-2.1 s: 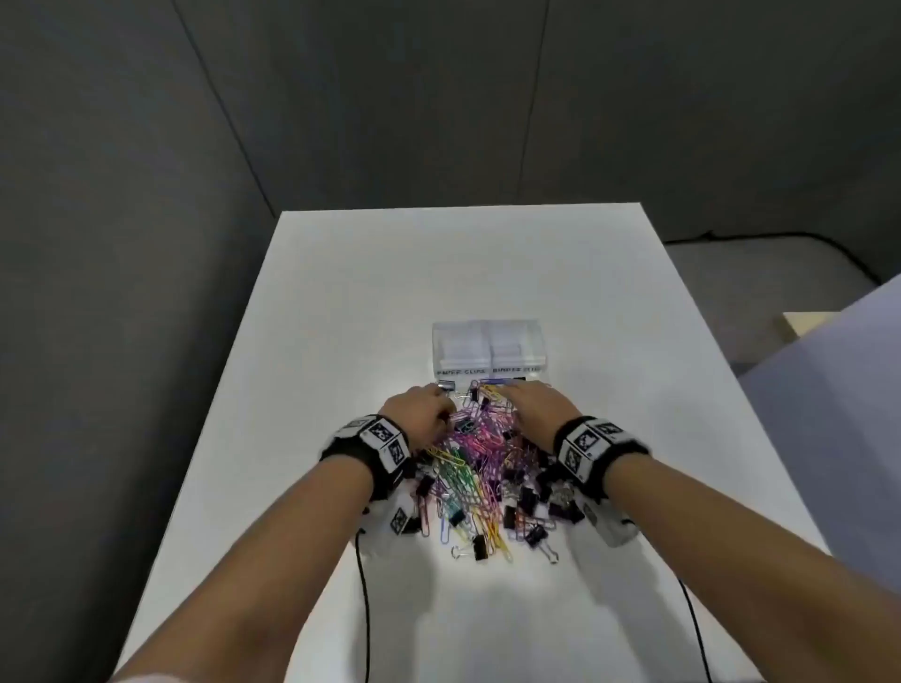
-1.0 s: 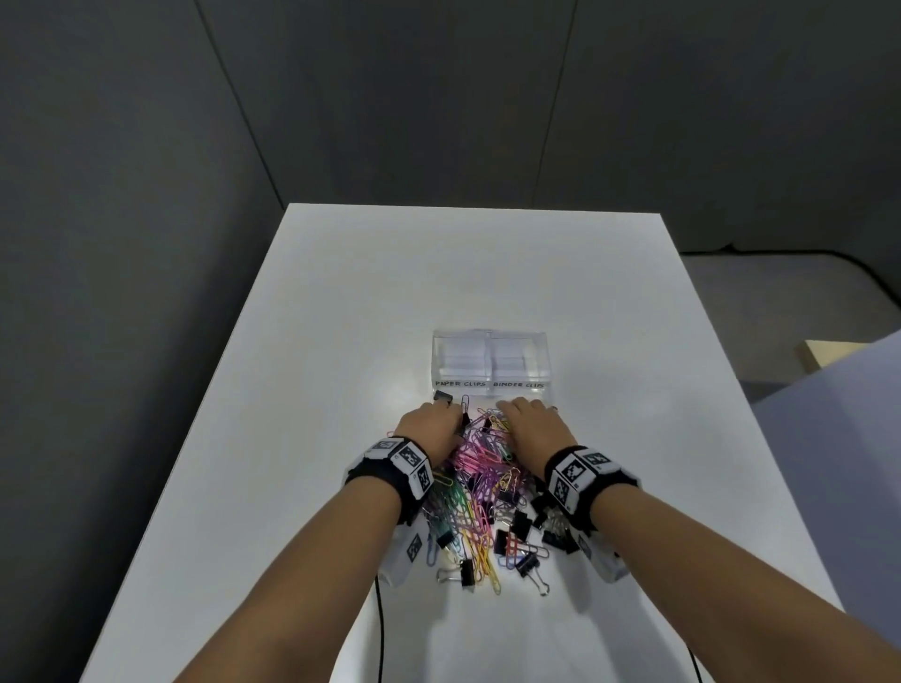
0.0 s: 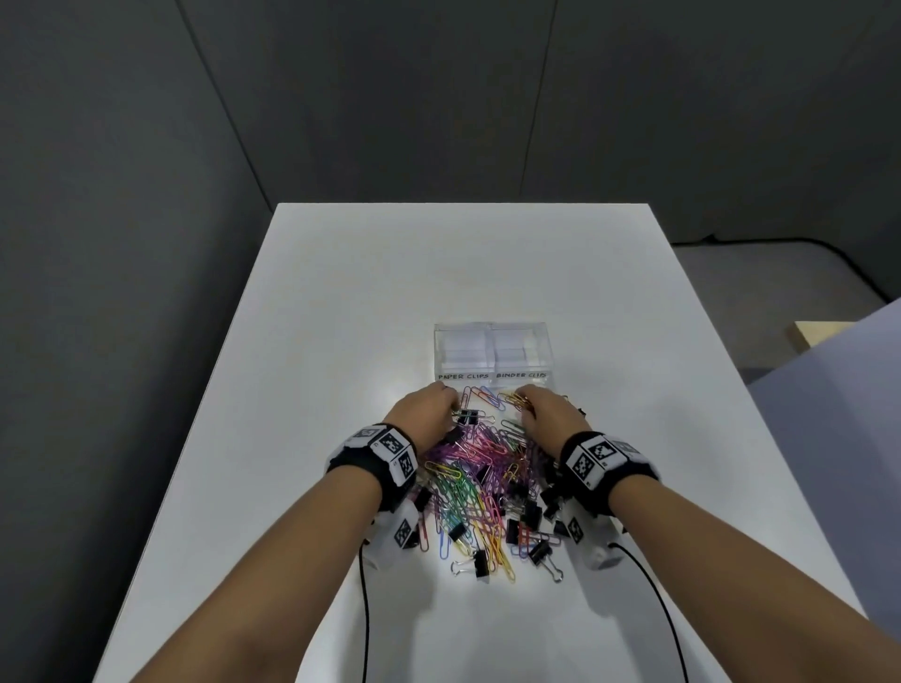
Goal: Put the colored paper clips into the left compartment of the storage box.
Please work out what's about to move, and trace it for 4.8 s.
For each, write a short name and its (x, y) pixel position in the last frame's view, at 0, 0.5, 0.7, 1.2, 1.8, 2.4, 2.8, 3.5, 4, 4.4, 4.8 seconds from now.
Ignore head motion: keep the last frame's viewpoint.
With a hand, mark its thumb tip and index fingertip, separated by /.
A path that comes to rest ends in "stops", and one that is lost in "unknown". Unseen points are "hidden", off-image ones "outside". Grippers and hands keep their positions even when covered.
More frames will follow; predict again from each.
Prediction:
small bunch of yellow and colored paper clips: (518, 400) (517, 385) (519, 393) hidden hidden (501, 360) (446, 345) hidden hidden hidden hidden
left hand: (445, 404)/(455, 400) (467, 407)/(444, 404) (451, 398)/(431, 416) (387, 404)/(407, 390) (413, 429)/(410, 418) (411, 390)/(410, 397) (409, 349)/(426, 348) (485, 360)/(480, 362) (463, 407)/(486, 395) (454, 408)/(460, 405) (435, 411)/(459, 403)
right hand: (526, 407)/(516, 402) (512, 390)/(522, 402) (515, 396)/(519, 409) (519, 405)/(533, 423) (519, 433)/(527, 425) (499, 364)/(507, 371) (468, 344)/(455, 335) (531, 394)/(519, 399) (577, 468)/(564, 448) (540, 414)/(539, 418) (509, 423)/(516, 413)

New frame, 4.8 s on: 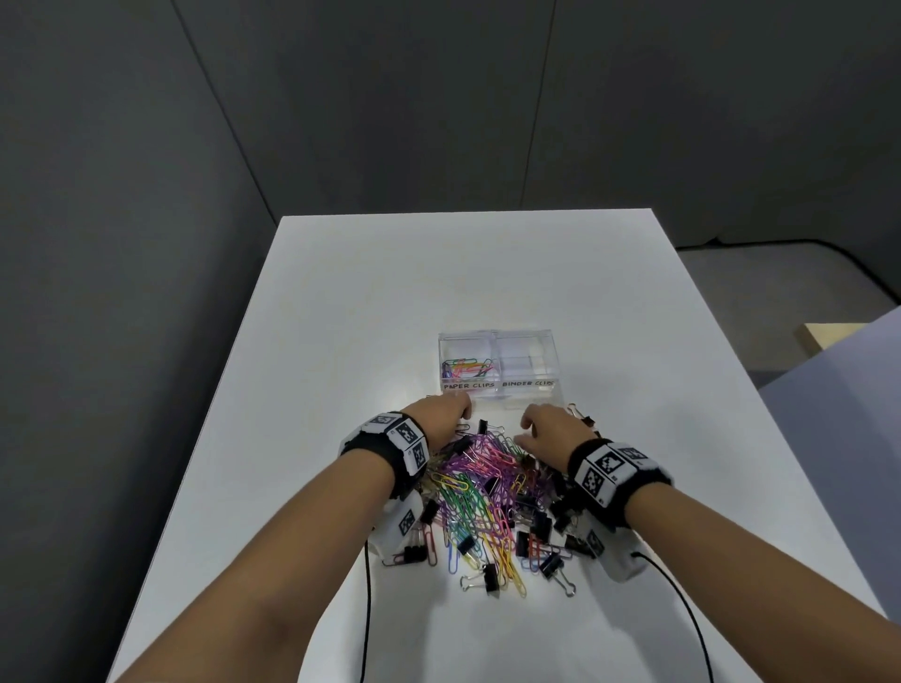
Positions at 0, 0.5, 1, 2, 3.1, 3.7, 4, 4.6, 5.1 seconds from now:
bunch of pink and purple paper clips: hidden hidden hidden hidden (509, 416) (539, 414) (558, 399) (545, 417) (552, 425)
left hand: (441, 421)/(464, 413) (449, 408)/(443, 410) (438, 423)/(458, 403) (433, 408)/(456, 393) (444, 414)/(444, 409) (447, 421)/(463, 411) (479, 439)/(476, 418) (473, 433)/(468, 429) (457, 411)/(472, 416)
right hand: (515, 432)/(522, 422) (525, 426)/(528, 430) (534, 430)/(526, 427) (496, 445)/(508, 446) (510, 410)/(522, 421) (556, 395)/(543, 400) (539, 394)/(549, 403) (541, 433)/(547, 438) (558, 436)/(545, 440)

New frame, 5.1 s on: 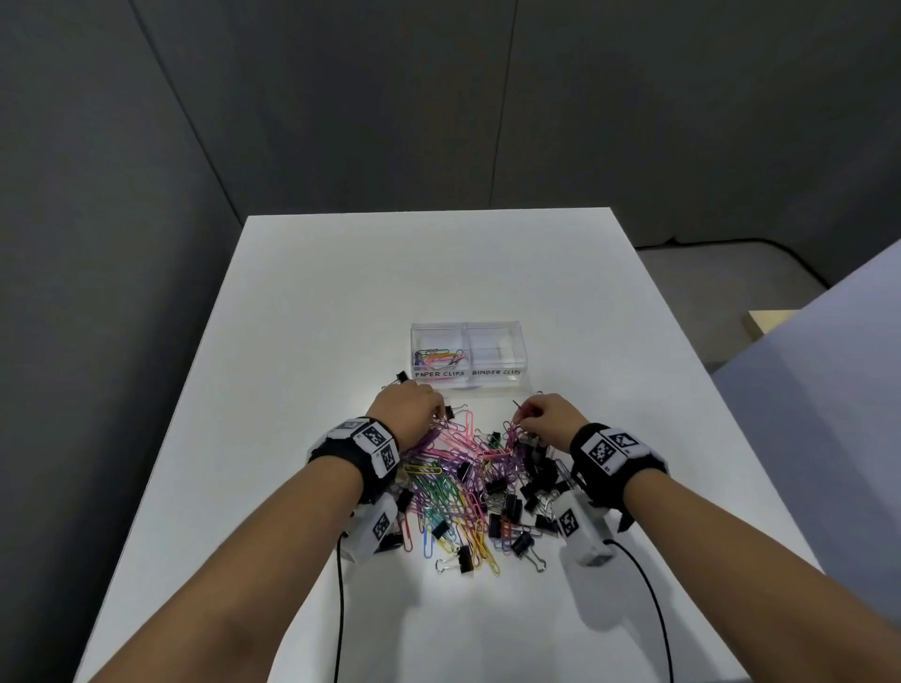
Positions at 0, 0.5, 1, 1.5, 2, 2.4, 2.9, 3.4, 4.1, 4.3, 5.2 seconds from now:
bunch of pink and purple paper clips: (521, 411) (461, 318) hidden hidden hidden hidden hidden hidden hidden hidden hidden
small bunch of pink paper clips: hidden (407, 383) (439, 321) hidden hidden hidden hidden hidden hidden hidden hidden
bunch of pink and purple paper clips: hidden hidden hidden hidden hidden hidden (457, 388) (430, 396) hidden hidden (418, 415)
left hand: (429, 402)/(444, 406) (401, 372)/(399, 378) (437, 294)/(434, 300) (462, 348)/(457, 348) (468, 440)/(475, 425) (465, 425)/(473, 416) (446, 385)/(459, 384) (439, 386)/(417, 403) (437, 426)/(426, 420) (439, 413)/(432, 410) (400, 426)/(417, 420)
right hand: (527, 422)/(515, 425) (465, 322)/(451, 321) (477, 337)/(464, 337) (531, 404)/(527, 399) (531, 461)/(524, 450) (522, 417)/(518, 415) (503, 408)/(522, 404) (520, 406)/(520, 415) (492, 447)/(502, 451) (499, 438)/(502, 438) (492, 466)/(507, 466)

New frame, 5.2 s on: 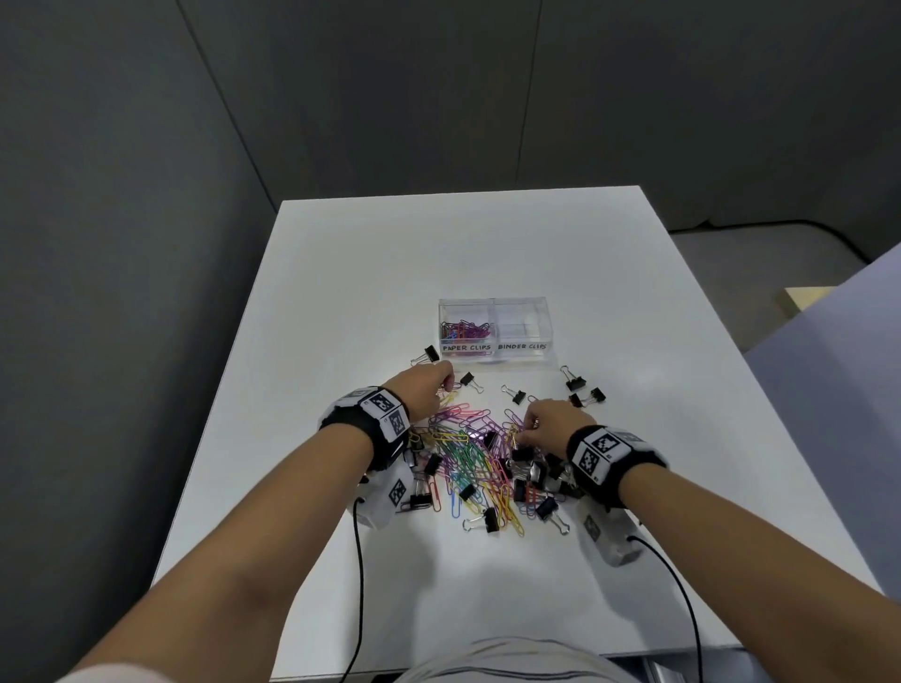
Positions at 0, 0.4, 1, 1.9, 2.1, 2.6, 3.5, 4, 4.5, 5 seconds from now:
bunch of pink and purple paper clips: (446, 384) (437, 378) (455, 271) hidden hidden hidden hidden hidden hidden hidden
left hand: (429, 395)/(445, 389) (430, 376)/(439, 374) (457, 274)/(446, 278) (478, 364)/(476, 364) (466, 421)/(466, 400) (460, 414)/(462, 410) (455, 376)/(437, 386) (443, 363)/(443, 366) (454, 374)/(452, 375) (483, 388)/(489, 378)
right hand: (517, 434)/(532, 436) (518, 381)/(522, 387) (470, 313)/(461, 300) (580, 395)/(575, 395) (605, 439)/(600, 435) (562, 425)/(562, 427) (545, 417)/(552, 423) (547, 367)/(534, 375) (533, 371)/(539, 370) (520, 398)/(534, 399)

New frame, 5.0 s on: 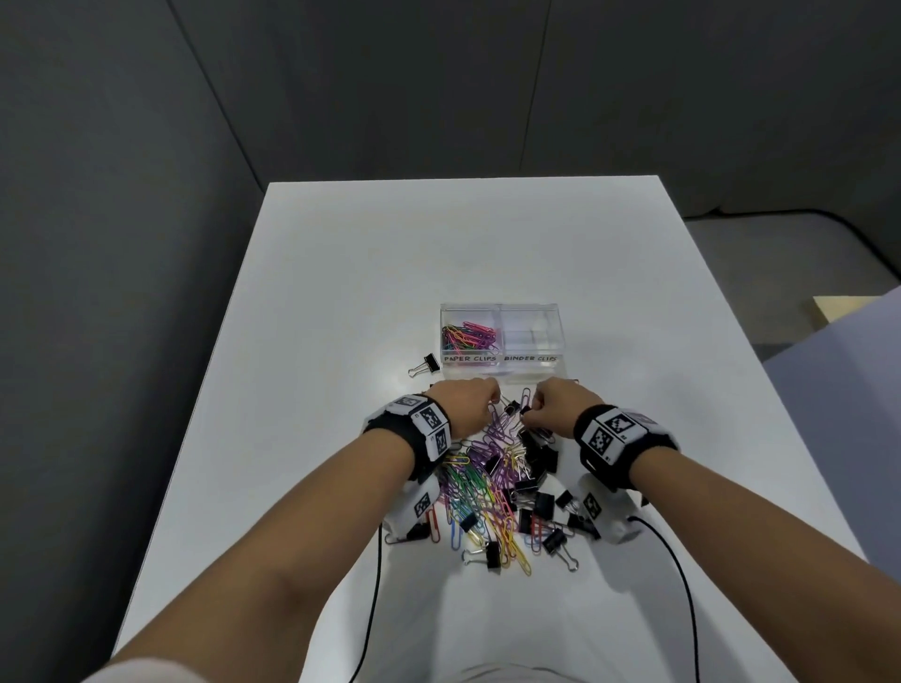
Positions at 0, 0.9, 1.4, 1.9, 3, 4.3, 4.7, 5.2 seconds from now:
bunch of colored paper clips: hidden (489, 418) (485, 421) (474, 413) (429, 437) (443, 318) (485, 336) hidden
left hand: (487, 405)/(494, 392) (476, 411)/(479, 407) (469, 417)/(473, 410) (460, 409)/(463, 404) (423, 426)/(429, 428) (439, 306)/(443, 309) (481, 335)/(491, 322) (472, 429)/(457, 417)
right hand: (528, 417)/(544, 419) (536, 403)/(536, 401) (535, 406)/(532, 406) (545, 403)/(548, 415) (477, 454)/(480, 441) (481, 317)/(468, 309) (495, 426)/(479, 412) (505, 435)/(488, 419)

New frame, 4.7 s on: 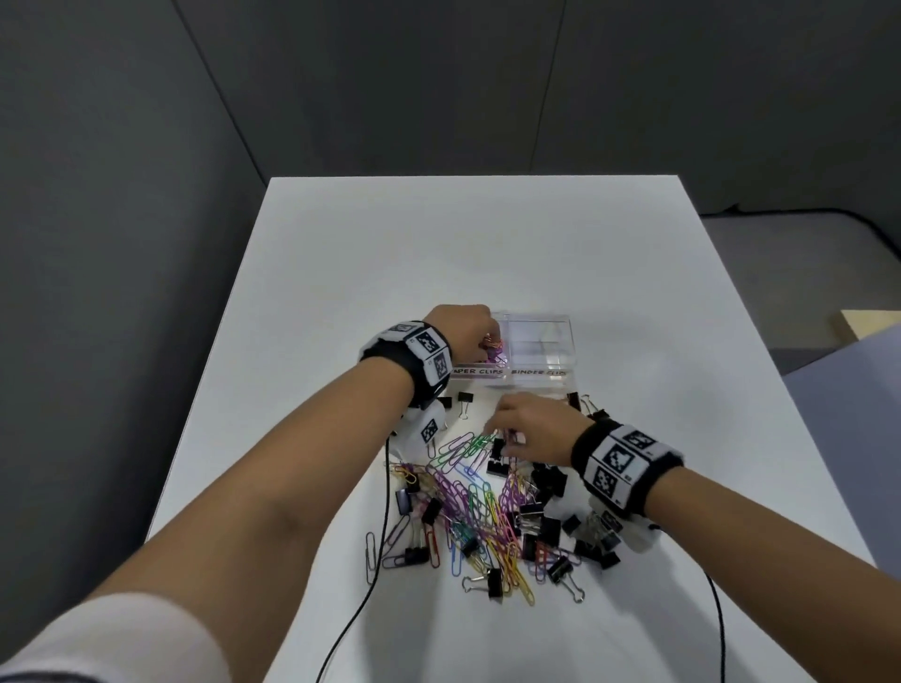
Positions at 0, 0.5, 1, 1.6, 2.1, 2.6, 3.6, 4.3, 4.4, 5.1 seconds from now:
left hand: (487, 347)/(497, 333) (475, 446)/(460, 432) (460, 445)/(453, 420) (457, 436)/(462, 424) (457, 430)/(460, 428) (468, 424)/(448, 426) (453, 454)/(442, 446) (398, 467)/(397, 446) (405, 476)/(403, 450) (410, 433)/(401, 447)
right hand: (499, 445)/(483, 428) (510, 454)/(493, 436) (536, 436)/(519, 419) (527, 433)/(513, 425) (534, 437)/(528, 433) (525, 429)/(529, 432) (498, 443)/(500, 436) (512, 442)/(519, 439) (516, 438)/(520, 434) (463, 489)/(480, 477)

